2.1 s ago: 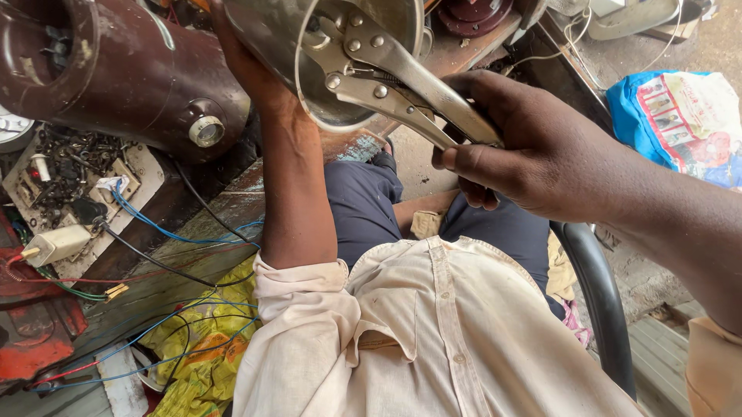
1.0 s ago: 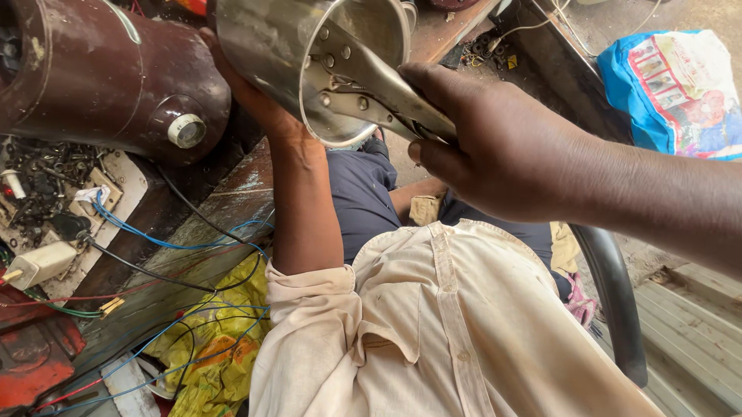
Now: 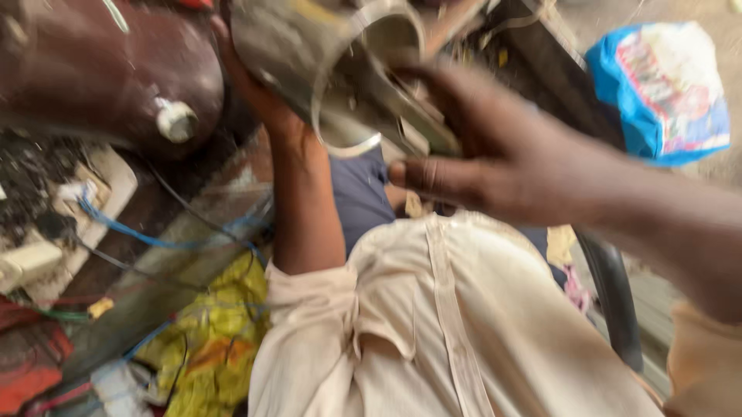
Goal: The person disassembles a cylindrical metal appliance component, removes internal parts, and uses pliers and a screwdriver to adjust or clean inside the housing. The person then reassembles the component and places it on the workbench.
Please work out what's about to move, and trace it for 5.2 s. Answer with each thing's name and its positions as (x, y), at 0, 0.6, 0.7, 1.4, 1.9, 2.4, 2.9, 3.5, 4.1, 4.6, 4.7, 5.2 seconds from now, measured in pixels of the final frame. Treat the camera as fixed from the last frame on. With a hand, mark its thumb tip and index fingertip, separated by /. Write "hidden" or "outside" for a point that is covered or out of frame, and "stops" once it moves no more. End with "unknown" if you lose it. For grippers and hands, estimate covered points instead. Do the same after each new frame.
stainless steel mixer jar: (330, 64) (316, 82) (323, 82) (321, 82) (366, 87) (427, 147) (450, 169) (460, 172) (457, 166) (446, 169) (443, 168) (450, 172)
metal locking pliers: (394, 102) (317, 119) (331, 114) (316, 139) (326, 148) (369, 172) (414, 206) (419, 214) (416, 199) (390, 179) (396, 182) (409, 197)
small metal mixer blade with shaft: hidden (284, 56) (285, 58) (291, 65) (331, 82) (392, 143) hidden hidden hidden hidden hidden hidden
left hand: (213, 39)/outside (226, 70)/(266, 29) (228, 67)/(267, 28) (247, 53)/(289, 21) (292, 90)/(332, 63) (352, 140)/(389, 117) (379, 157)/(406, 147) (389, 152)/(412, 167) (386, 151)/(408, 162) (380, 155)/(404, 148) stops
right hand: (394, 173)/(379, 66) (377, 179)/(354, 121) (369, 159)/(347, 85) (350, 216)/(335, 112) (335, 210)/(337, 143) (406, 205)/(382, 177) (451, 263)/(423, 215) (446, 274)/(442, 215) (428, 214)/(433, 171) (405, 188)/(390, 173) (395, 198)/(393, 159) (447, 247)/(431, 172)

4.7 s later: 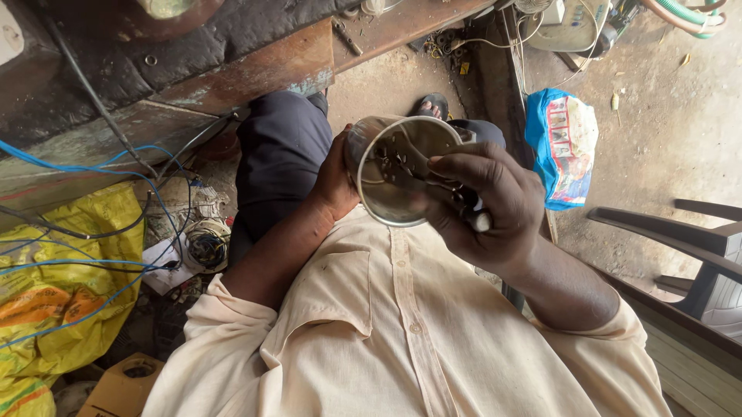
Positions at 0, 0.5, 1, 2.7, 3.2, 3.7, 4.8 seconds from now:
stainless steel mixer jar: (406, 167) (410, 173) (419, 161) outside outside outside outside
metal locking pliers: (427, 180) (428, 199) (438, 188) (697, 198) (633, 188) (626, 185) (418, 188)
small metal mixer blade with shaft: hidden hidden hidden (585, 128) (522, 144) (521, 141) (475, 125)
left hand: (345, 129)/(371, 130) (349, 128)/(373, 135) (354, 124)/(386, 134) outside unknown
right hand: (413, 194)/(439, 155) (447, 261)/(472, 183) (480, 210)/(504, 171) outside outside outside (433, 231)/(394, 220)

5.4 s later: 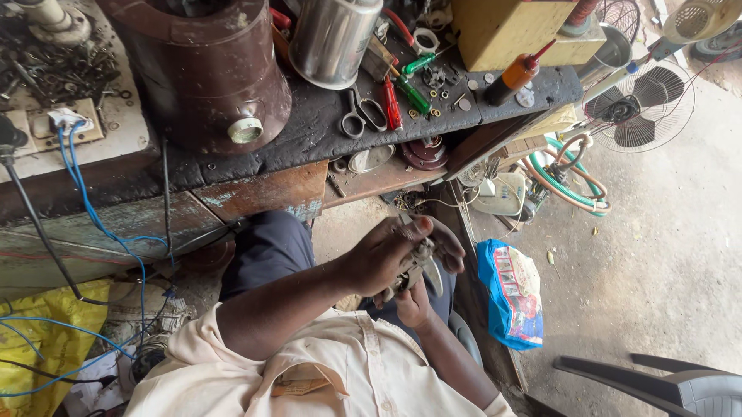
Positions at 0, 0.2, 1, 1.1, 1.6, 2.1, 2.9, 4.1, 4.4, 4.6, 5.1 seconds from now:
metal locking pliers: (406, 266) (405, 269) (511, 179) (558, 136) hidden hidden hidden hidden hidden hidden hidden
small metal mixer blade with shaft: (427, 261) (423, 254) (340, 224) (338, 230) (335, 239) (331, 230) (395, 270) (395, 260) (394, 256) (396, 266) (397, 281)
left hand: (423, 219)/(455, 251) (414, 213)/(444, 241) (324, 195)/(356, 200) (324, 203)/(354, 208) (322, 213)/(350, 219) (317, 208)/(347, 209) (395, 235)/(434, 235) (387, 268)/(394, 257) (387, 269)/(389, 251) (385, 277)/(391, 252) (390, 286)/(397, 264)
right hand: (407, 297)/(381, 277) (406, 292)/(379, 278) (489, 231)/(490, 224) (514, 196)/(524, 179) outside (438, 104)/(448, 82) (400, 283)/(402, 270) (397, 275)/(408, 263) (394, 278)/(401, 259) (401, 272)/(397, 257) (414, 277)/(412, 269)

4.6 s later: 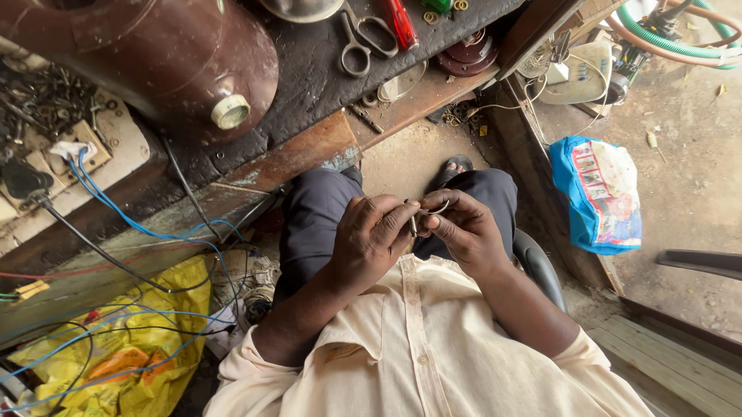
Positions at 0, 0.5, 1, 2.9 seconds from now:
small metal mixer blade with shaft: (424, 215) (426, 233) (428, 220) hidden
left hand: (413, 229)/(414, 203) (419, 239)/(420, 217) (229, 212)/(146, 191) (33, 146)/(38, 154)
right hand: (431, 220)/(425, 203) (447, 225)/(444, 215) (438, 224)/(437, 215) (52, 146)/outside

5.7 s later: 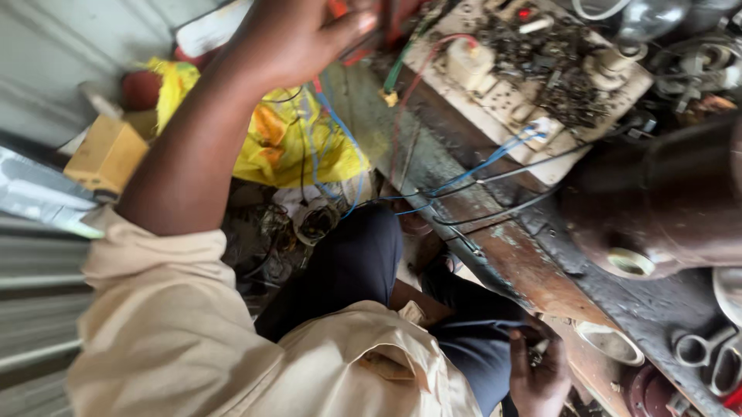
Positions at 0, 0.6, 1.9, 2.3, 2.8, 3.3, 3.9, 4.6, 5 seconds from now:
small metal mixer blade with shaft: (536, 350) (514, 356) hidden hidden (583, 83) (571, 112) hidden hidden (612, 196)
yellow plug with green wire: (390, 97) (390, 97) hidden (548, 25) (527, 71) (527, 92) (530, 105) (543, 101) (543, 101)
left hand: (353, 23)/(343, 9) (362, 143)/(353, 124) (563, 13)/(544, 22) (566, 25)/(561, 46) (558, 75)/(544, 72) (536, 62)/(521, 63) (494, 151)/(497, 128) (495, 145)/(503, 127) (506, 212)/(505, 200)
right hand: (513, 336)/(530, 322) (494, 341)/(506, 327) (498, 162)/(504, 149) (508, 135)/(512, 125) (549, 89)/(557, 85) (544, 118)/(558, 123) (540, 128)/(553, 137) (535, 122)/(549, 127) (579, 180)/(623, 162)

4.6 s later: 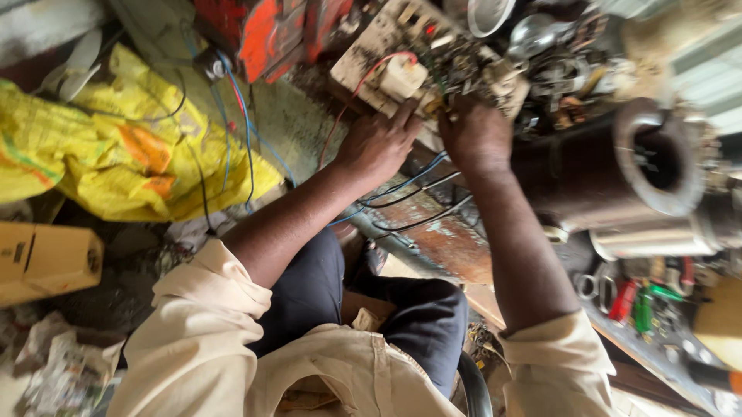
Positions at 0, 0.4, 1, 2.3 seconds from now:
small metal mixer blade with shaft: hidden (515, 186) (525, 303) (137, 135)
left hand: (407, 135)/(411, 117) (427, 207)/(425, 195) (443, 308)/(433, 253) (120, 192)/(131, 189)
right hand: (440, 108)/(453, 110) (486, 174)/(520, 151) (533, 304)/(506, 284) (125, 135)/(134, 139)

